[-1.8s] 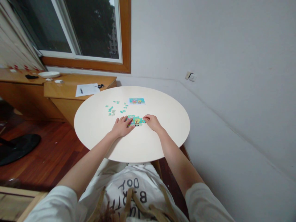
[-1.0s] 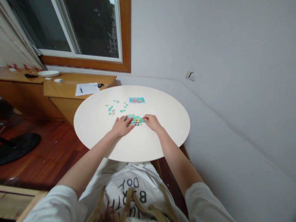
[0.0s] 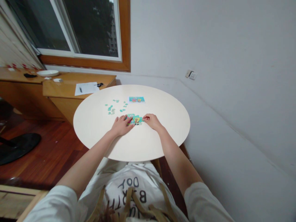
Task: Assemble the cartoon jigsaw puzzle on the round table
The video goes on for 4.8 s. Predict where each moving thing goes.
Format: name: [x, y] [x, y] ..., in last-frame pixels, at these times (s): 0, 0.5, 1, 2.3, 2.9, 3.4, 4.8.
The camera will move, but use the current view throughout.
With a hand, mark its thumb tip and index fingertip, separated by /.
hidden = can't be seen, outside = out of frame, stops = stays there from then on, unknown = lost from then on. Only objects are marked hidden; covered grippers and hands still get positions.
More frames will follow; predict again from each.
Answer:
partly assembled cartoon jigsaw puzzle: [134, 120] [134, 120] [134, 120] [134, 120] [131, 120] [137, 127] [135, 128]
left hand: [134, 124]/[132, 117] [134, 124]/[132, 118] [131, 121]/[131, 116] [119, 114]/[121, 117] [118, 114]/[119, 117] [118, 114]/[120, 116] [120, 115]/[121, 117]
right hand: [143, 120]/[142, 120] [146, 120]/[143, 120] [140, 115]/[141, 118] [140, 120]/[137, 120] [130, 125]/[130, 118] [137, 133]/[137, 124] [150, 111]/[147, 110]

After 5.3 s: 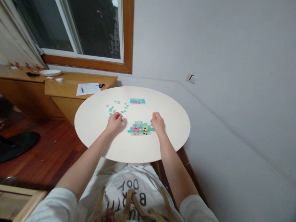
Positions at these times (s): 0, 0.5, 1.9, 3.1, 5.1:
left hand: [122, 116]/[122, 118] [124, 118]/[124, 119] [127, 122]/[128, 121] [122, 117]/[123, 118] [121, 117]/[124, 118]

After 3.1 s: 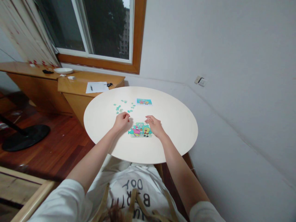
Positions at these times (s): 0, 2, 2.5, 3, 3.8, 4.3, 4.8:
left hand: [128, 116]/[130, 118] [128, 116]/[130, 118] [128, 116]/[130, 118] [128, 116]/[130, 118] [119, 112]/[121, 113] [111, 105]/[114, 104] [109, 106]/[111, 106]

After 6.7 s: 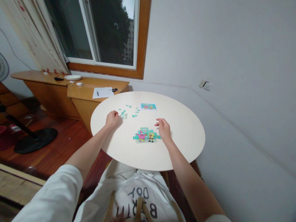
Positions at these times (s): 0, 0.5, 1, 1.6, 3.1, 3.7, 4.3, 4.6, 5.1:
bunch of loose turquoise puzzle pieces: [129, 112] [128, 112] [129, 113] [130, 114] [130, 114] [130, 116] [127, 118] stops
left hand: [117, 115]/[119, 114] [126, 122]/[125, 116] [123, 113]/[120, 109] [132, 106]/[130, 104] [140, 117]/[138, 113] [141, 116]/[141, 113] [138, 125]/[138, 120] [133, 126]/[134, 123] [116, 118]/[119, 118]

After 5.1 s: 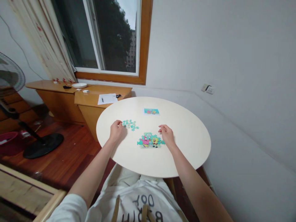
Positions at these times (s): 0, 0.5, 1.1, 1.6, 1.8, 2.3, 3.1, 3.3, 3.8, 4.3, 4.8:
small turquoise puzzle piece: hidden hidden [132, 123] [134, 123] [134, 122] [151, 130] [150, 129] [157, 127] [154, 130] [154, 131] [153, 132]
left hand: [121, 123]/[123, 124] [118, 123]/[119, 122] [134, 124]/[133, 125] [134, 125]/[134, 125] [135, 126]/[135, 125] [153, 130]/[149, 130] [150, 131]/[148, 129] [144, 128]/[144, 128] [142, 128]/[143, 128] [143, 130]/[144, 130] [144, 131]/[144, 131]
right hand: [161, 126]/[159, 128] [161, 126]/[158, 128] [161, 127]/[158, 128] [161, 127]/[158, 128] [161, 127]/[158, 128] [156, 129]/[154, 127] [151, 132]/[150, 130] [156, 129]/[155, 127] [154, 131]/[154, 130] [154, 132]/[153, 132] [153, 133]/[152, 132]

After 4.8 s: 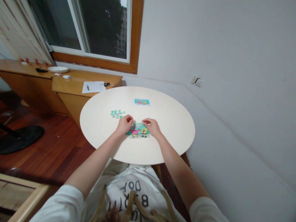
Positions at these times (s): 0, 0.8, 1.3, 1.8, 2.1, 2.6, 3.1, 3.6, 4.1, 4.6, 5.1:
partly assembled cartoon jigsaw puzzle: [139, 131] [139, 131] [139, 131] [140, 130] [141, 129] [141, 129] [140, 124] stops
left hand: [133, 121]/[133, 121] [132, 122]/[133, 122] [130, 119]/[132, 119] [130, 119]/[132, 119] [129, 121]/[131, 121] [134, 136]/[135, 128] [132, 127]/[133, 121] [130, 134]/[131, 131] [130, 134]/[130, 126] [129, 134]/[131, 127] [126, 131]/[126, 125]
right hand: [143, 123]/[141, 122] [142, 124]/[141, 124] [139, 123]/[139, 116] [137, 125]/[139, 119] [148, 117]/[151, 112] [143, 133]/[146, 124] [148, 124]/[150, 117] [153, 134]/[151, 129] [152, 133]/[151, 126] [151, 133]/[151, 127] [154, 133]/[153, 128]

